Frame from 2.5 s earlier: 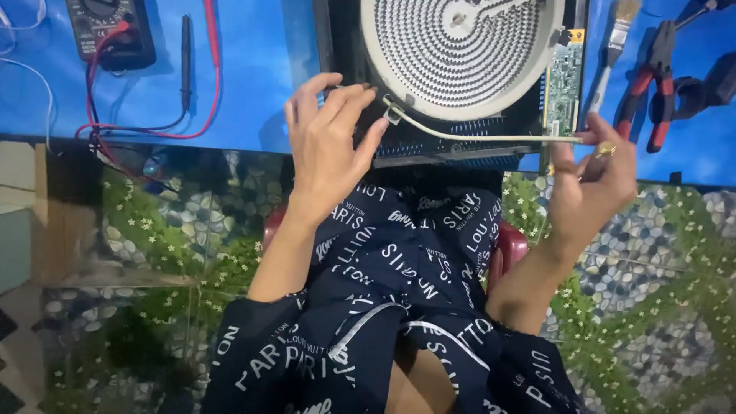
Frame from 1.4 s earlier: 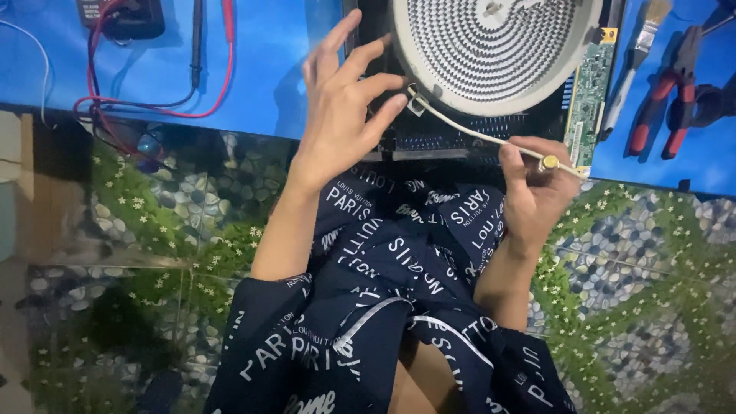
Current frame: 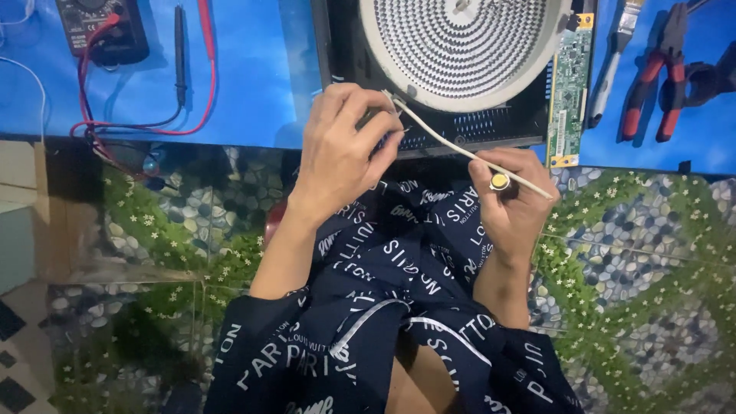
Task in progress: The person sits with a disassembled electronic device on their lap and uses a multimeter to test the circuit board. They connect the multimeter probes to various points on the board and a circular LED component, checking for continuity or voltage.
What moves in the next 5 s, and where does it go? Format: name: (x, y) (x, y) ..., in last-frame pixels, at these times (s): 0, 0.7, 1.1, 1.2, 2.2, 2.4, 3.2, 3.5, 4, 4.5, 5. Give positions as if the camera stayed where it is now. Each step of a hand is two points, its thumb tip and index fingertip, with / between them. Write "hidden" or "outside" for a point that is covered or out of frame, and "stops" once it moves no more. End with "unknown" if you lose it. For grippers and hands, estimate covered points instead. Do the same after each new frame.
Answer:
white sleeved wire: (466, 153) (465, 164) (463, 144) (464, 145) (469, 150) (470, 135) (417, 169) (431, 131) (448, 117) (453, 133) (443, 116)
clear tester screwdriver with yellow cap: (499, 182) (496, 192) (502, 168) (503, 169) (505, 177) (514, 162) (452, 177) (434, 175) (453, 163) (466, 154) (497, 89)
thin curved wire piece: hidden (388, 81) hidden hidden hidden outside stops
left hand: (398, 123)/(389, 127) (396, 110)/(388, 96) (375, 89)/(375, 85) (367, 81)/(368, 75) (236, 20)/(227, 1) (315, 56)/(317, 57) (389, 109)/(387, 98) (428, 146)/(426, 119) (453, 124)/(459, 97) (448, 107)/(452, 89) (477, 35)/(479, 30)
right hand: (477, 159)/(481, 158) (472, 169)/(473, 170) (482, 151)/(481, 149) (481, 151)/(481, 149) (481, 154)/(481, 157) (490, 139)/(488, 138) (429, 152)/(424, 154) (425, 159)/(421, 142) (434, 158)/(435, 140) (447, 148)/(453, 126) (467, 88)/(483, 54)

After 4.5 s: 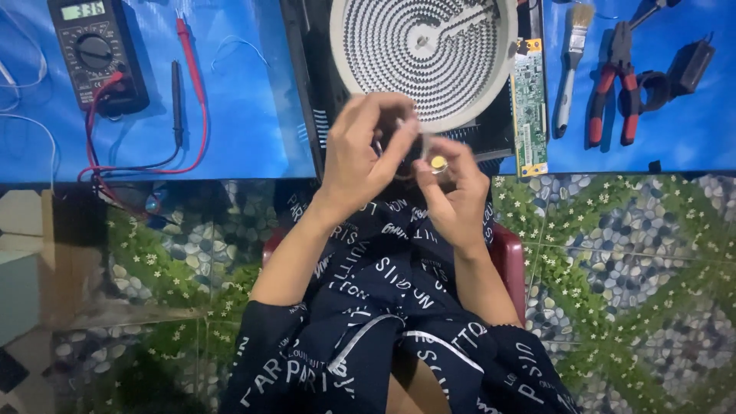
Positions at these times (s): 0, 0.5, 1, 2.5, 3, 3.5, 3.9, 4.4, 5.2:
white sleeved wire: (423, 147) (412, 133) (399, 54) hidden (334, 113) (354, 121) (347, 132) (365, 154) (373, 158)
clear tester screwdriver with yellow cap: (438, 166) (456, 105) (484, 78) (479, 78) (477, 76) stops
left hand: (414, 124)/(415, 108) (434, 61)/(433, 57) (423, 15)/(421, 12) unknown
right hand: (421, 161)/(423, 141) (430, 106)/(440, 76) (466, 90)/(478, 75) (468, 94)/(476, 80) (466, 94)/(473, 84) (460, 93)/(472, 77) stops

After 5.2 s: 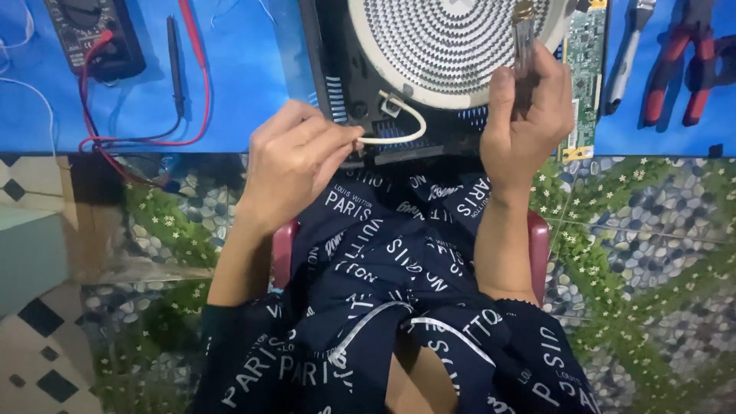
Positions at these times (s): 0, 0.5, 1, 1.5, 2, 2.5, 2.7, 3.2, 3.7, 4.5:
white sleeved wire: (397, 139) (379, 135) (385, 113) (381, 103) (386, 85) (378, 72) (368, 69) (344, 115) (349, 127) (342, 119)
clear tester screwdriver with yellow cap: (524, 41) (524, 99) (493, 146) (482, 147) (482, 153) (464, 148) (457, 155) (404, 160) (401, 160) (420, 167)
left hand: (359, 140)/(355, 134) (312, 85)/(332, 95) (347, 92)/(351, 99) (356, 99)/(349, 95) (342, 96)/(354, 77) (328, 97)/(342, 68) (335, 73)/(344, 53) (321, 64)/(334, 10) (334, 51)/(341, 31) (338, 92)/(331, 87)
right hand: (507, 71)/(521, 48) (508, 107)/(511, 95) (459, 147)/(479, 130) (452, 148)/(474, 137) (453, 150)/(477, 140) (440, 143)/(459, 137) (428, 147)/(449, 142) (384, 151)/(389, 146) (382, 153)/(386, 148) (394, 161)/(407, 153)

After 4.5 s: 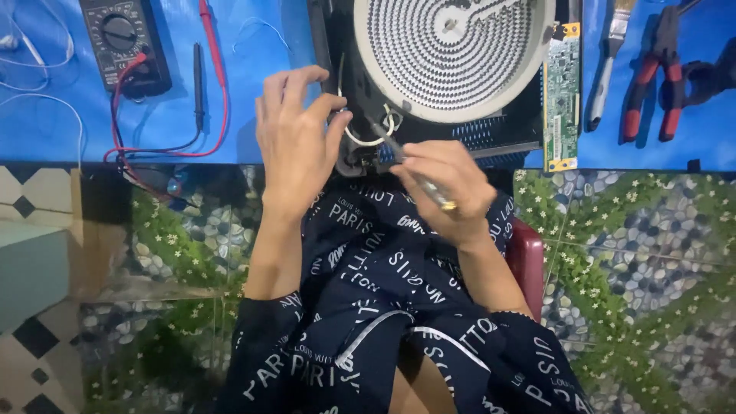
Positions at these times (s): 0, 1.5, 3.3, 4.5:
white sleeved wire: (348, 133) (399, 200) stops
clear tester screwdriver with yellow cap: (419, 175) (416, 78) outside (601, 11)
red test probe with lead: (213, 46) (213, 46) (213, 46) (333, 155)
left hand: (346, 111)/(339, 107) outside (210, 17)/(179, 70) (282, 219)/(273, 209)
right hand: (395, 170)/(407, 161) (447, 102)/(418, 89) (599, 38)/(601, 20) (315, 217)/(298, 204)

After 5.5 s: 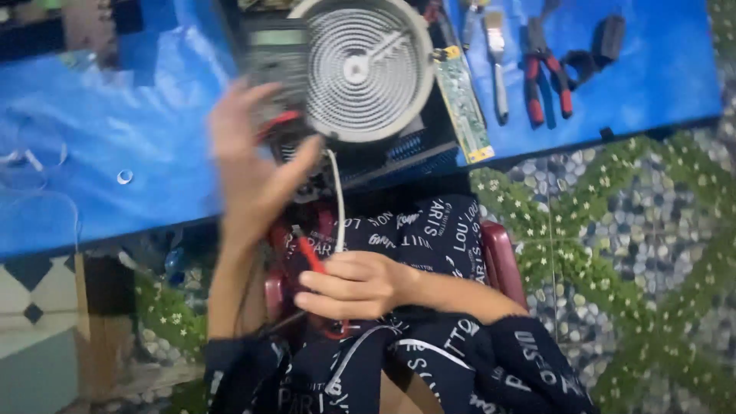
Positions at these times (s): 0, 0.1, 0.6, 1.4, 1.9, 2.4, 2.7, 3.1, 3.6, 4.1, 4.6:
white sleeved wire: (340, 207) (340, 207) (340, 207) (340, 207) (340, 207) (340, 207) (340, 207) (340, 207) (340, 207) (338, 209) (407, 197)
black digital multimeter: (278, 78) (314, 79) (353, 74) (353, 74) (353, 74) (353, 74) (353, 74) (333, 72) stops
red test probe with lead: (311, 255) (327, 254) (404, 193) (448, 145) (373, 155) (428, 139) (442, 116) (402, 79) (381, 164) (416, 199) (430, 243)
black test probe with lead: (287, 322) (298, 313) (359, 246) (325, 178) (323, 165) (299, 152) (330, 109) (314, 99) (321, 160) (330, 140) (324, 133)
left hand: (324, 135)/(283, 85) (345, 128)/(313, 81) (377, 174)/(373, 137) (295, 184)/(296, 170) (299, 169)/(296, 166) (274, 160)/(274, 146) (310, 117)/(303, 105) (297, 112)/(289, 95) (304, 164)/(303, 149) (315, 144)/(310, 129) (310, 144)/(303, 125)
right hand: (316, 298)/(300, 297) (322, 295)/(313, 296) (401, 239)/(390, 229) (426, 190)/(423, 175) (363, 164)/(366, 155) (410, 153)/(422, 147) (419, 130)/(429, 125) (391, 91)/(394, 83) (370, 176)/(378, 168) (339, 209)/(329, 202) (396, 222)/(392, 200)

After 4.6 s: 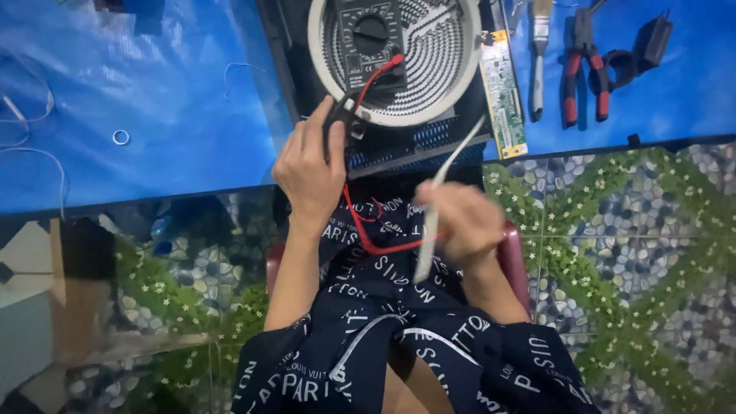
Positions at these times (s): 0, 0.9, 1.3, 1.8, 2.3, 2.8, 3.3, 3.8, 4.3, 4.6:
white sleeved wire: (436, 190) (550, 60) stops
red test probe with lead: (443, 236) (591, 187) (522, 85) (509, 97) (509, 86) (512, 102) (511, 106) (515, 110) (535, 98) (534, 94)
black test probe with lead: (342, 109) (466, 95) hidden hidden hidden hidden hidden hidden hidden (405, 55)
left hand: (340, 123)/(332, 101) (463, 108)/(460, 100) (467, 78)/(470, 85) (477, 78)/(468, 83) (475, 82)/(475, 71) (486, 79)/(490, 64) (481, 70)/(487, 57) (487, 74)/(490, 58) (497, 99)/(523, 76) (415, 89)/(391, 44)
right hand: (424, 217)/(420, 192) (631, 202)/(599, 150) (538, 89)/(531, 88) (499, 89)/(505, 91) (504, 81)/(508, 84) (506, 81)/(510, 89) (507, 91)/(511, 98) (512, 95)/(518, 102) (521, 98)/(535, 94) (528, 86)/(533, 83)

